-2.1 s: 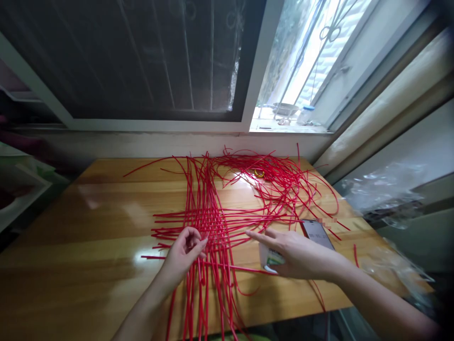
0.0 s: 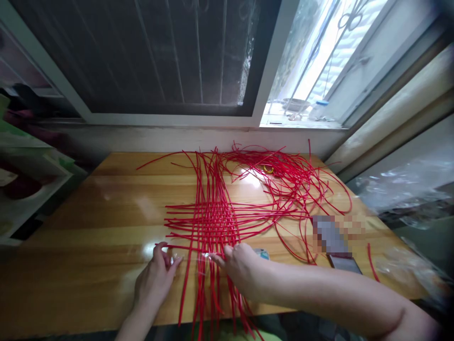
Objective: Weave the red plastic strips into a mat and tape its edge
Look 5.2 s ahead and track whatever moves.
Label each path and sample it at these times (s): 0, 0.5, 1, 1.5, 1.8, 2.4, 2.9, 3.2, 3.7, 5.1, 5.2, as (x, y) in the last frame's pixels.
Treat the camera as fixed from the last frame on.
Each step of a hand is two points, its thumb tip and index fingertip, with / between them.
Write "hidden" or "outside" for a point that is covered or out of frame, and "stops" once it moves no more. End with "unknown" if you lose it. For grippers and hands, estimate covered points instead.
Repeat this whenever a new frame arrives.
roll of clear tape: (260, 256) (254, 257) (247, 259) (250, 253) (250, 254) (249, 258) (250, 252) (241, 252) (237, 255) (179, 226) (181, 230)
left hand: (176, 255)/(168, 248) (200, 274)/(209, 252) (208, 247)/(222, 236) (221, 244)/(229, 219) (222, 259)/(231, 225) (217, 256)/(230, 230) (218, 239)/(228, 228) (211, 233)/(223, 227) (205, 265)/(210, 245) (231, 323)/(256, 317) (235, 332)/(253, 326)
right hand: (236, 285)/(214, 263) (236, 276)/(215, 251) (249, 284)/(233, 239) (261, 240)/(255, 240) (266, 254)/(256, 243) (269, 257)/(265, 255) (269, 245)/(268, 247) (267, 269)/(254, 232) (253, 263)/(242, 244) (180, 218)/(187, 208) (179, 223)/(187, 210)

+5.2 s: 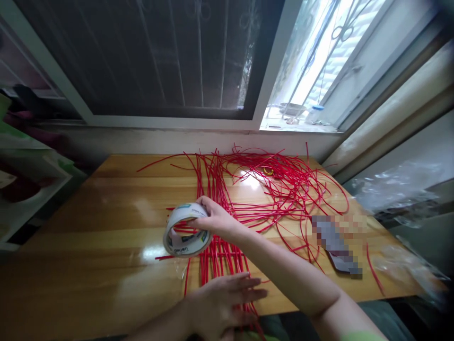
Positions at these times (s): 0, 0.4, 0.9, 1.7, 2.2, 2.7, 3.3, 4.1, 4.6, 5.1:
roll of clear tape: (187, 230) (188, 221) (181, 228) (179, 234) (130, 269) (115, 291) (123, 278) (139, 267) (138, 262) (137, 264)
woven red plastic strip mat: (217, 227) (217, 227) (217, 227) (217, 227) (217, 227) (220, 223) (219, 221) stops
left hand: (243, 330)/(260, 324) (187, 263)/(174, 260) (192, 260)/(185, 262) (178, 248)/(173, 232) (148, 267)/(171, 244) (140, 280)/(155, 244) (146, 280)/(165, 243) (155, 269)/(175, 239) (150, 263)/(173, 237) (145, 268)/(171, 239)
right hand: (186, 223)/(193, 211) (190, 214)/(198, 206) (186, 220)/(192, 212) (179, 242)/(186, 217) (199, 235)/(188, 225) (201, 252)/(192, 246) (200, 245)/(191, 239) (197, 245)/(188, 234) (211, 261)/(200, 257) (213, 263)/(196, 252)

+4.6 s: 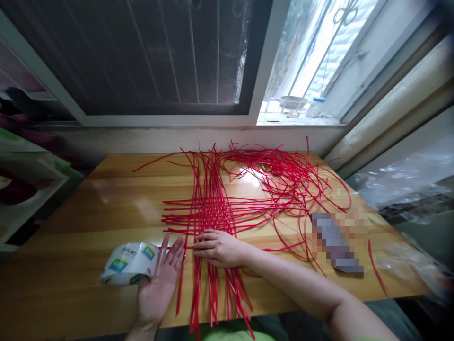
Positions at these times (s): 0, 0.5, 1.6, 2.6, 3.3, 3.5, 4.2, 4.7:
roll of clear tape: (130, 263) (129, 265) (131, 263) hidden (137, 265) (141, 265) (145, 261) (147, 260)
right hand: (205, 262)/(194, 257) (207, 263)/(189, 253) (202, 262)/(189, 250) (203, 256)/(187, 245) (202, 253)/(187, 243) (202, 254)/(189, 244) (204, 255)/(192, 243) (206, 258)/(191, 251)

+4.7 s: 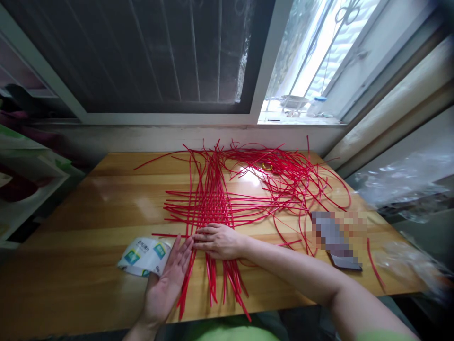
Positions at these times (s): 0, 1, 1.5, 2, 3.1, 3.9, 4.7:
roll of clear tape: (150, 257) (153, 254) hidden hidden (208, 246) (198, 250) (206, 255)
right hand: (207, 256)/(193, 248) (208, 255)/(196, 248) (207, 254)/(195, 246) (207, 254)/(200, 248) (226, 257)/(216, 230) (218, 263)/(205, 234) (223, 267)/(208, 240)

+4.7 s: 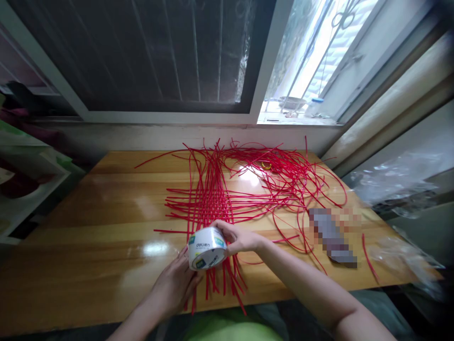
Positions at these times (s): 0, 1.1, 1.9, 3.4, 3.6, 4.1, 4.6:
roll of clear tape: (207, 248) (170, 257) (161, 261) (170, 248) (174, 249) (183, 252) (185, 243)
left hand: (201, 274)/(206, 256) (171, 261)/(178, 245) (165, 263)/(178, 247) (171, 255)/(179, 238) (178, 257)/(182, 239) (187, 252)/(186, 237) (182, 243)/(190, 238)
right hand: (224, 259)/(210, 234) (212, 253)/(201, 241) (217, 255)/(202, 248) (217, 257)/(201, 251) (218, 256)/(202, 247) (217, 256)/(201, 243) (218, 255)/(204, 247)

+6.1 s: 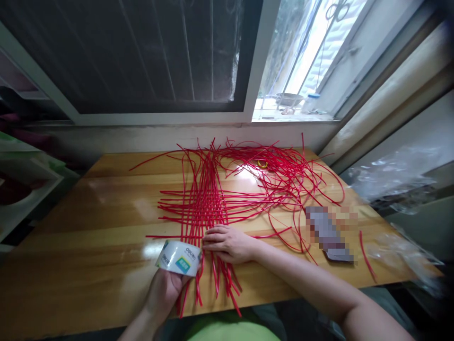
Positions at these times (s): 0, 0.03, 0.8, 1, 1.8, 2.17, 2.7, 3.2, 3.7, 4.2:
roll of clear tape: (179, 258) (177, 258) (173, 259) (172, 259) (173, 258) (185, 254) (191, 248) (189, 251) (195, 254) (208, 260)
left hand: (180, 258)/(177, 242) (179, 259)/(178, 243) (171, 261)/(183, 247) (168, 260)/(181, 244) (169, 262)/(181, 244) (180, 258)/(185, 242) (187, 252)/(189, 238) (186, 257)/(188, 241) (187, 256)/(189, 241) (199, 256)/(199, 245)
right hand: (218, 255)/(203, 249) (218, 255)/(203, 250) (218, 258)/(203, 253) (219, 258)/(203, 253) (201, 275)/(200, 250) (201, 274)/(200, 251) (212, 276)/(206, 243) (206, 276)/(203, 250) (206, 274)/(203, 253) (226, 287)/(210, 243)

